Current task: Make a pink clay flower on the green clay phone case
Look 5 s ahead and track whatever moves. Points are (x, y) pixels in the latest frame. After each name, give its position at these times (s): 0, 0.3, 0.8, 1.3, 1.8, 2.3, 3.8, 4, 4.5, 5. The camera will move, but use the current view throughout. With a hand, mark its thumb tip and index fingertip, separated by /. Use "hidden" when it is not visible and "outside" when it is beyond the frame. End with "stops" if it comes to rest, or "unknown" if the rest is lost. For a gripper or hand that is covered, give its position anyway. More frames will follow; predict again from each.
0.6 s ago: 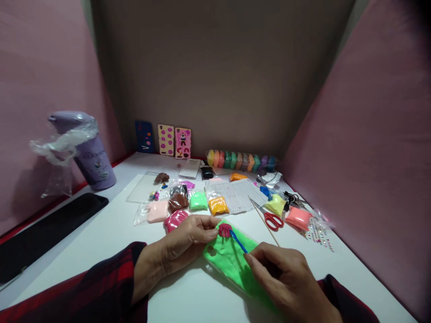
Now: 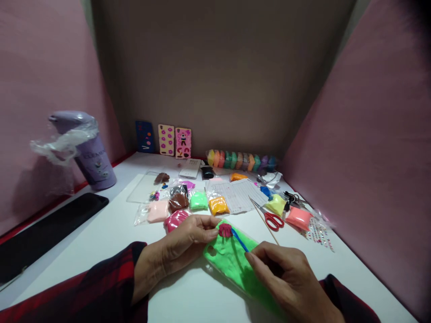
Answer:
blue sculpting tool: (244, 246) (246, 245) (245, 247) (244, 247) (247, 249) (245, 249) (263, 245) (260, 260) (258, 252) (265, 239)
left hand: (229, 232)/(234, 231) (228, 233)/(233, 233) (229, 233)/(233, 233) (228, 233)/(234, 232) (227, 233)/(234, 232) (228, 232)/(234, 232) (227, 233)/(228, 229) (224, 230)/(227, 227) (225, 232)/(229, 227) (222, 227)/(229, 218)
right hand: (249, 254)/(261, 281) (251, 253)/(262, 278) (250, 254)/(257, 280) (250, 255)/(256, 280) (251, 256)/(259, 282) (249, 256)/(257, 281) (263, 261)/(254, 249) (266, 280)/(255, 272) (259, 257)/(248, 253) (259, 242)/(249, 235)

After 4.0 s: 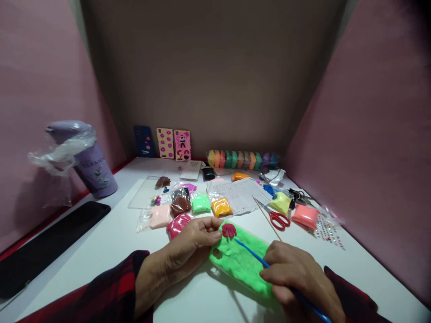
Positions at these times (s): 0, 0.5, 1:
blue sculpting tool: (267, 265) (264, 255) (271, 241)
left hand: (228, 234)/(231, 230) (229, 236)/(233, 230) (226, 230)/(232, 220)
right hand: (275, 287)/(263, 279) (266, 261)/(254, 257) (265, 244)/(254, 238)

